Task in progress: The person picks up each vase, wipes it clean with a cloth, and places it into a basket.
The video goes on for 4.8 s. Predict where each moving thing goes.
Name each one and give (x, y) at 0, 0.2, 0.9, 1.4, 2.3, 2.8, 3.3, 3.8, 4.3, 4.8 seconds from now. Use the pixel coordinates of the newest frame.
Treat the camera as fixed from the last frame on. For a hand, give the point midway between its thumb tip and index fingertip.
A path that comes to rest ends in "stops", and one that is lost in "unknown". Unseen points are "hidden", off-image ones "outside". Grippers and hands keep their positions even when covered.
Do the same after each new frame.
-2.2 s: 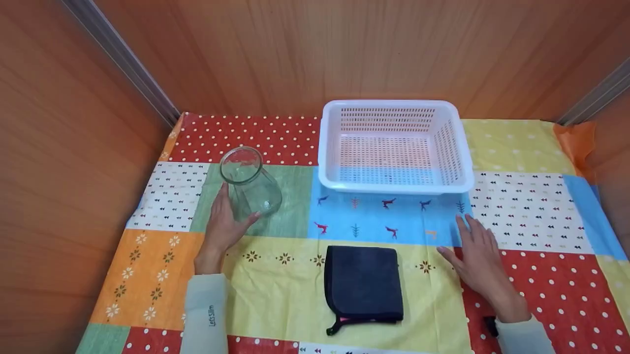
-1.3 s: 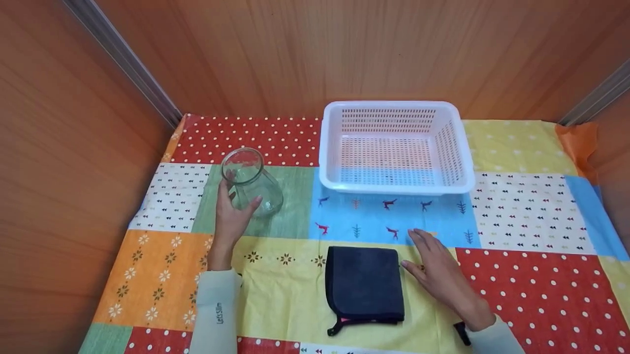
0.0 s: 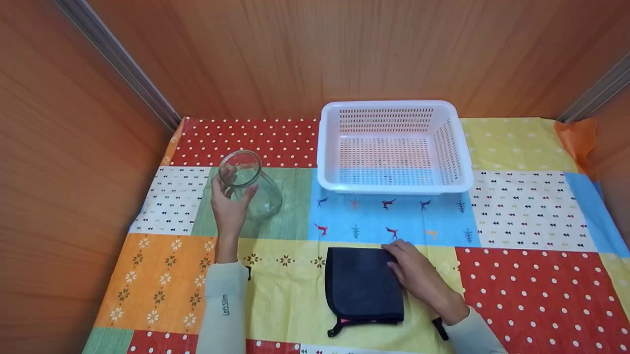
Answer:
clear glass vase: (251, 186) (251, 187) (255, 189) (261, 194) (278, 208) (290, 214) (302, 220) (317, 227) (325, 232) (332, 236)
dark navy cloth: (364, 284) (365, 284) (365, 283) (366, 280) (365, 268) (365, 264) (364, 258) (360, 251) stops
left hand: (238, 177) (238, 177) (241, 180) (248, 186) (266, 200) (279, 208) (291, 215) (307, 221) (318, 226) (327, 230)
right hand: (381, 255) (381, 257) (382, 257) (383, 256) (386, 248) (388, 243) (386, 240) (380, 233) (376, 223) (370, 218)

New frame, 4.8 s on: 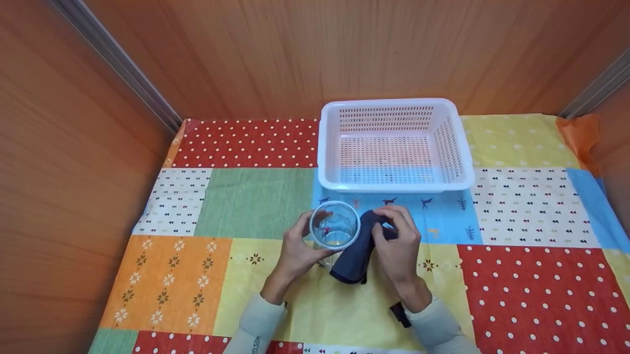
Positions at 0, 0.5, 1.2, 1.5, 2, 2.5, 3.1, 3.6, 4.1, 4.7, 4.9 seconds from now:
clear glass vase: (334, 235) (333, 235) (335, 235) (337, 235) (343, 237) (354, 237) (362, 237) stops
dark navy cloth: (361, 247) (361, 241) (361, 243) (363, 243) (369, 243) (380, 243) (388, 242) stops
left hand: (329, 229) (328, 229) (330, 231) (332, 233) (333, 236) (346, 237) (356, 236) stops
right hand: (371, 216) (369, 217) (359, 237) (360, 239) (365, 238) (376, 238) (384, 238) (388, 237) (388, 240) (385, 243) (385, 244)

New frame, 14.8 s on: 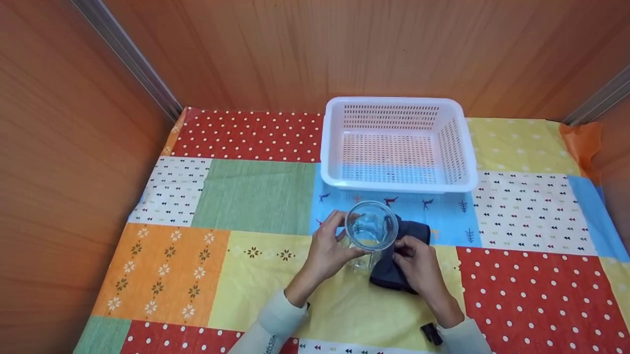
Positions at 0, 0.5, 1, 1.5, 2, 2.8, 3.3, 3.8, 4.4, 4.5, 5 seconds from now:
right hand: (389, 253) (388, 252) (387, 246) (388, 240) (389, 239) (390, 239) (390, 239) (389, 241) (389, 245) (388, 245) (389, 251)

